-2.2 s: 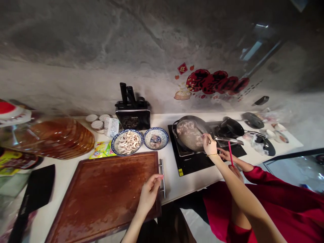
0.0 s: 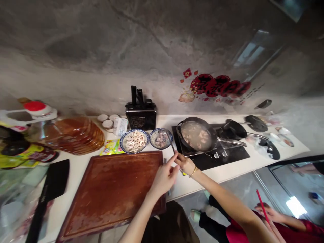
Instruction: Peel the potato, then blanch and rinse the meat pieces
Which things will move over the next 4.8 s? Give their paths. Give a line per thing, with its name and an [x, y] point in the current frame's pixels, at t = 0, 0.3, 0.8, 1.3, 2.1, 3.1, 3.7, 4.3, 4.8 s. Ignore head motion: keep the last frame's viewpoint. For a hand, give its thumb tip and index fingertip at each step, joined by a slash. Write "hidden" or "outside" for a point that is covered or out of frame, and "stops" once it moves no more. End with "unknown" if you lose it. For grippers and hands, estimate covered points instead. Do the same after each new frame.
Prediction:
long-handled metal skimmer ladle: [173, 146] [181, 139] [211, 135] [217, 146] [210, 135] [214, 135] [170, 147] [207, 137] [207, 127]
left hand: [177, 167]/[176, 155] [176, 166]/[174, 156] [176, 170]/[175, 164] [179, 169]/[178, 163] [175, 169]/[175, 164] [175, 170]/[175, 164] [165, 171]/[167, 165] [172, 171]/[172, 166] [175, 172]/[174, 167]
right hand: [175, 162]/[170, 158] [195, 156]/[190, 152] [221, 145]/[216, 142] [231, 143]/[228, 144] [224, 132]/[223, 134] [232, 133]/[231, 135] [178, 159]/[172, 159] [221, 147]/[218, 145] [211, 127]/[211, 126]

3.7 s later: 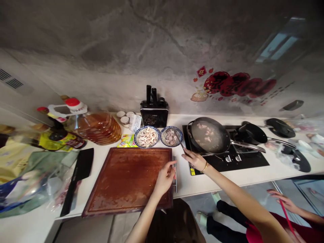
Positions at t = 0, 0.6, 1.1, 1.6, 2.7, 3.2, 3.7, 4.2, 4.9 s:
long-handled metal skimmer ladle: [181, 145] [220, 138] [220, 127] hidden [230, 148] [195, 139] [200, 139] [226, 139] [228, 149]
left hand: [175, 167]/[177, 162] [182, 168]/[182, 163] [185, 170]/[184, 165] [182, 168]/[181, 164] [188, 171]/[188, 167] [182, 171]/[183, 167] [179, 170]/[180, 166] [187, 171]/[186, 167] [188, 167]/[187, 163]
right hand: [188, 157]/[182, 157] [236, 149]/[233, 148] [226, 128]/[225, 127] unknown

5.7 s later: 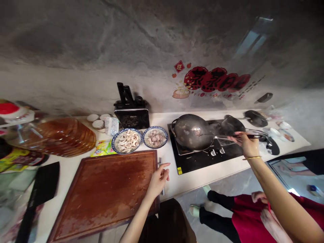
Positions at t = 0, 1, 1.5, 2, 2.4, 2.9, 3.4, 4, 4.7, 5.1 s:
long-handled metal skimmer ladle: [221, 136] [167, 138] [202, 130] [203, 133] [210, 142] [213, 142] [223, 138] [180, 138] [207, 137] [215, 142]
left hand: [169, 169]/[170, 165] [155, 170]/[157, 165] [162, 169]/[163, 165] [164, 170]/[165, 166] [168, 171]/[168, 166] [168, 171]/[168, 166] [169, 171]/[169, 166] [163, 172]/[165, 167] [164, 170]/[166, 166] [169, 171]/[169, 167]
right hand: [238, 130]/[238, 134] [176, 153]/[170, 153] [210, 141]/[206, 139] [213, 142]/[208, 140] [222, 143]/[218, 143] [230, 137]/[230, 140] [240, 134]/[238, 137] [193, 144]/[189, 142] [217, 149]/[213, 146] [227, 148]/[223, 146]

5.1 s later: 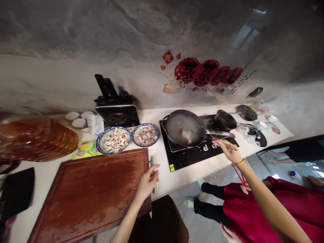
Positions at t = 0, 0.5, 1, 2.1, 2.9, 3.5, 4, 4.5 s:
long-handled metal skimmer ladle: [207, 138] [208, 137] [216, 130] [154, 135] [192, 127] [192, 131] [208, 129] [205, 129]
left hand: [159, 170]/[160, 166] [164, 171]/[164, 167] [163, 171]/[164, 166] [151, 174]/[154, 169] [155, 173]/[157, 167] [158, 172]/[159, 168] [159, 172]/[161, 167] [156, 173]/[158, 168]
right hand: [218, 144]/[214, 142] [224, 133]/[220, 134] [232, 125]/[230, 128] [170, 140]/[166, 137] [203, 133]/[200, 132] [202, 132]/[199, 133] [223, 126]/[220, 128] [219, 131]/[215, 131]

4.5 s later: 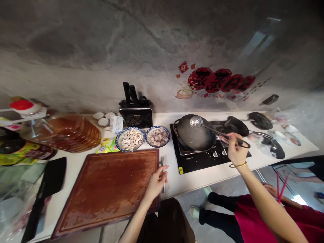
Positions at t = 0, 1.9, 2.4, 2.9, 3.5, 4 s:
long-handled metal skimmer ladle: [218, 132] [209, 142] [189, 137] [189, 137] [189, 137] [191, 147]
blue-and-white bowl of meat pieces: [157, 136] [157, 136] [157, 136] [157, 137] [147, 164] [151, 168]
left hand: [168, 172]/[169, 167] [148, 149]/[148, 150] [150, 142]/[151, 145] [150, 144]/[150, 147] [137, 174]/[135, 164] [144, 183]/[137, 172]
right hand: [231, 136]/[227, 136] [221, 151]/[220, 153] [164, 145]/[164, 146] [162, 145]/[163, 147] [160, 168]/[161, 170] [189, 145]/[184, 149]

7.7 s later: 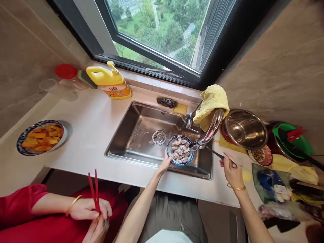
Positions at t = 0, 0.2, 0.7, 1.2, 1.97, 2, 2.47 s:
long-handled metal skimmer ladle: [213, 151] [229, 167] [216, 170] [213, 166] [212, 166] [212, 166] [207, 167]
left hand: [174, 158]/[170, 147] [177, 158]/[173, 147] [177, 161]/[174, 151] [179, 161]/[174, 149] [123, 178]/[135, 171] [113, 185]/[127, 176] [104, 185]/[114, 175]
right hand: [225, 157]/[223, 152] [249, 179]/[241, 173] [234, 183]/[226, 177] [228, 184]/[222, 175] [231, 187]/[224, 178] [231, 186]/[224, 177] [224, 181]/[217, 174]

